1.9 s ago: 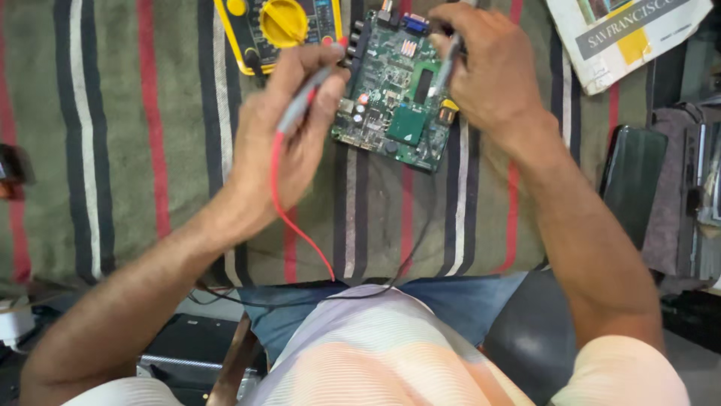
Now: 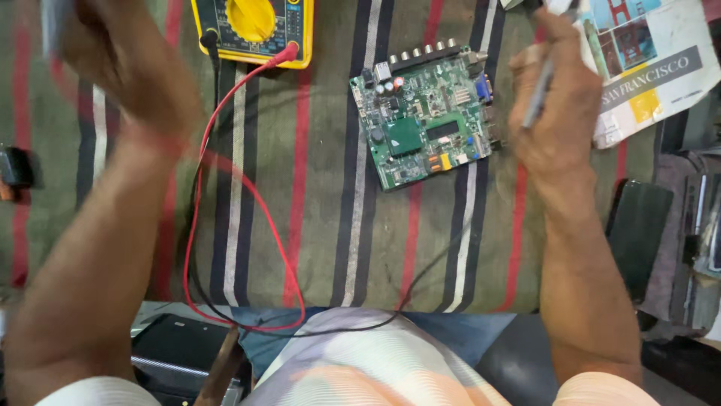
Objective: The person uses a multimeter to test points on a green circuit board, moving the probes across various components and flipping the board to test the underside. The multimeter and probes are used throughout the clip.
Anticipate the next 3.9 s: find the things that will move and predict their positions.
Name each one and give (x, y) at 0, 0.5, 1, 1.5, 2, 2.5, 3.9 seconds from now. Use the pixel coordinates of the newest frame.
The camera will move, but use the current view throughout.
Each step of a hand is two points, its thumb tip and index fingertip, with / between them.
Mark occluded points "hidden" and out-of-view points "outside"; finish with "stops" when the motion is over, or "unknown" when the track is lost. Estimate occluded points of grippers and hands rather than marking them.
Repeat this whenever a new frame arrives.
gray probe with red lead: (53, 23) (385, 109) (410, 42) outside outside outside (458, 27)
gray probe with black lead: (541, 88) (509, 100) (506, 64) (506, 28) (520, 31) (530, 20) (565, 59)
left hand: outside (426, 98)/(409, 88) (439, 38)/(431, 35) outside outside/(439, 1) outside (492, 25)/(472, 37)
right hand: (526, 62)/(533, 32) (476, 93)/(472, 84) (472, 56)/(472, 46) (471, 24)/(473, 10) (484, 27)/(487, 12) (492, 17)/(494, 2) (523, 54)/(524, 39)

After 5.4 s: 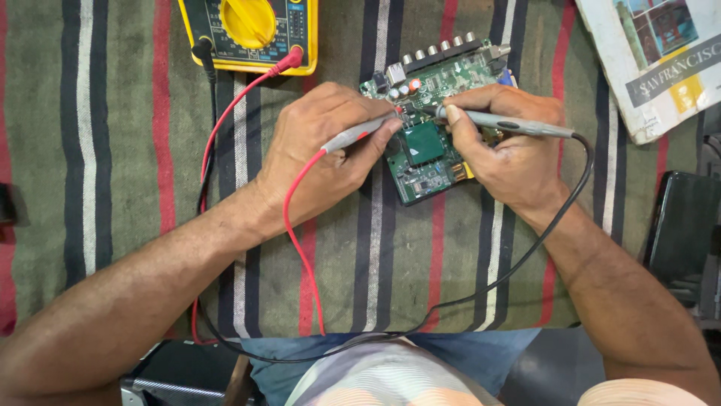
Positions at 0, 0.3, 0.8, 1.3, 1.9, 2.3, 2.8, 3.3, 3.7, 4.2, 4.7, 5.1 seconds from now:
gray probe with red lead: (360, 131) (361, 133) (369, 134) (373, 136) (388, 150) (371, 154) (375, 158) (378, 159) (377, 166) (331, 118) (340, 134) (349, 145)
gray probe with black lead: (505, 123) (508, 124) (514, 128) (521, 126) (535, 139) (532, 150) (533, 152) (538, 155) (540, 163) (568, 157) (549, 163) (509, 192)
left hand: (394, 127)/(390, 112) (398, 128)/(392, 113) (403, 129)/(400, 116) (410, 133)/(406, 123) (421, 146)/(419, 136) (415, 156)/(409, 145) (417, 161)/(411, 150) (421, 162)/(416, 150) (418, 167)/(415, 157) (384, 125)/(372, 137) (390, 164)/(387, 153) (390, 179)/(386, 166)
right hand: (451, 107)/(448, 103) (454, 109)/(451, 105) (459, 111)/(458, 106) (467, 112)/(465, 110) (479, 124)/(477, 121) (475, 137)/(474, 133) (474, 138)/(469, 132) (479, 140)/(476, 136) (480, 147)/(475, 144) (517, 140)/(506, 147) (482, 154)/(475, 151) (450, 181)/(452, 173)

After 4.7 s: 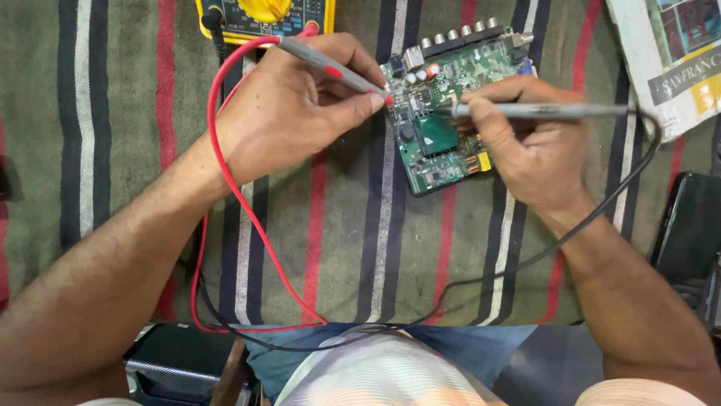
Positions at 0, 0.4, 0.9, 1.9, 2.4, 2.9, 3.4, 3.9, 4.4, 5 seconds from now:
gray probe with red lead: (332, 69) (342, 83) (347, 90) (354, 94) (369, 153) (339, 233) (269, 351) (244, 323) (237, 293) (241, 277)
gray probe with black lead: (539, 111) (497, 140) (500, 140) (501, 126) (509, 177) (503, 275) (511, 325) (506, 303) (516, 287) (510, 266)
left hand: (381, 103)/(379, 93) (381, 120)/(378, 108) (384, 123)/(381, 114) (387, 124)/(389, 109) (399, 185)/(396, 168) (364, 282)/(348, 256) (309, 390)/(311, 358) (298, 357)/(307, 331) (291, 336)/(299, 302) (294, 319)/(296, 286)
right hand: (473, 102)/(467, 100) (441, 128)/(443, 120) (442, 129)/(442, 118) (444, 117)/(444, 108) (449, 159)/(454, 157) (427, 257)/(440, 257) (415, 293)/(426, 290) (403, 266)/(414, 270) (411, 256)/(414, 258) (394, 242)/(403, 245)

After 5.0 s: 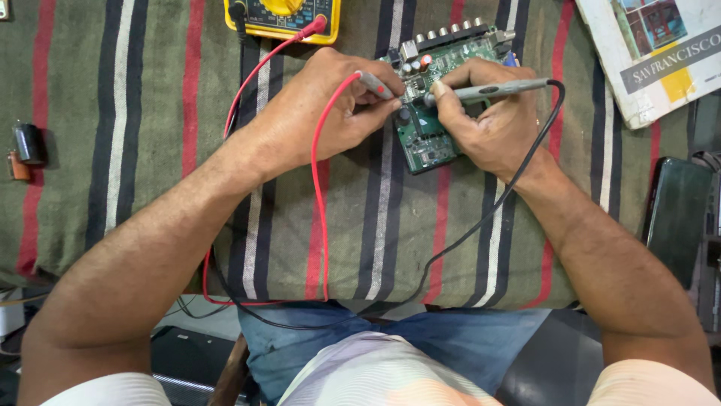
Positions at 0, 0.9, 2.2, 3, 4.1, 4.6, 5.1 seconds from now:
green circuit board: (448, 97) (448, 97) (472, 71) (481, 73) stops
gray probe with red lead: (379, 87) (380, 101) (443, 11) (434, 16) (435, 19) (437, 28) (438, 32)
gray probe with black lead: (488, 90) (487, 101) (521, 45) (575, 56) (549, 73) (545, 75) (545, 77)
left hand: (399, 106)/(399, 94) (403, 121)/(398, 109) (458, 32)/(449, 23) (471, 40)/(462, 35) (464, 40)/(452, 36) (464, 47)/(455, 40) (464, 52)/(456, 44)
right hand: (437, 85)/(440, 92) (439, 97)/(444, 108) (501, 28)/(496, 5) (526, 43)/(516, 45) (500, 58)/(497, 55) (497, 62)/(497, 57) (497, 63)/(495, 61)

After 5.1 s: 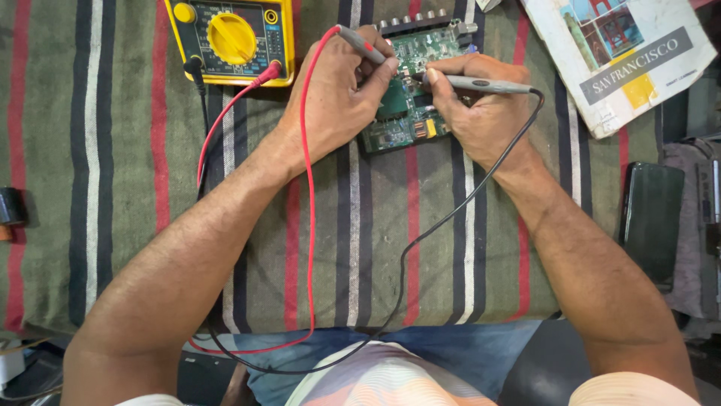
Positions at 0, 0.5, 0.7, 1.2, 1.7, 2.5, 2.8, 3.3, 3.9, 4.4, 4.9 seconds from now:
gray probe with black lead: (477, 83) (476, 86) (476, 86) (478, 86) (483, 83) (481, 87) (479, 87) (479, 84) (480, 81) (573, 33) (585, 27)
left hand: (394, 65)/(385, 58) (395, 65)/(384, 59) (395, 66)/(385, 61) (397, 66)/(386, 65) (401, 64)/(390, 64) (400, 64)/(388, 62) (398, 67)/(384, 63) (399, 65)/(388, 62) (399, 59)/(389, 59) (405, 50)/(394, 51) (411, 52)/(404, 42)
right hand: (430, 73)/(428, 71) (429, 75)/(428, 75) (429, 74)/(427, 74) (431, 74)/(431, 71) (437, 71)/(435, 67) (435, 74)/(436, 72) (431, 76)/(430, 72) (431, 73)/(430, 70) (432, 71)/(429, 69) (526, 18)/(513, 24) (542, 11)/(522, 22)

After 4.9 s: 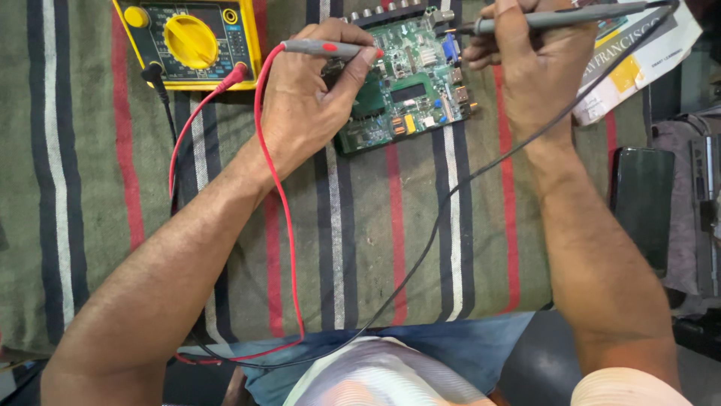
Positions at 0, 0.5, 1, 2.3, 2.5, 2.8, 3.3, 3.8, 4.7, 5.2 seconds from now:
green circuit board: (397, 76) (397, 76) (397, 76) (389, 59) (390, 51) (378, 53) (366, 52) stops
gray probe with red lead: (329, 48) (326, 45) (370, 88) hidden hidden hidden (319, 52) (320, 73) stops
gray probe with black lead: (554, 18) (545, 17) (509, 31) (507, 27) (513, 22) (497, 22) (473, 61) (472, 74) stops
left hand: (374, 54)/(366, 44) (372, 47)/(366, 43) (404, 88)/(405, 67) outside/(291, 32) outside/(288, 28) outside/(284, 32) (352, 86)/(351, 84) (352, 103)/(353, 96) stops
right hand: (508, 3)/(490, 16) (511, 7)/(491, 17) (494, 14)/(485, 32) (460, 2)/(473, 4) outside (464, 1)/(461, 16) (430, 76)/(420, 72) (419, 95)/(415, 91) (414, 102)/(408, 92) (417, 100)/(408, 90)

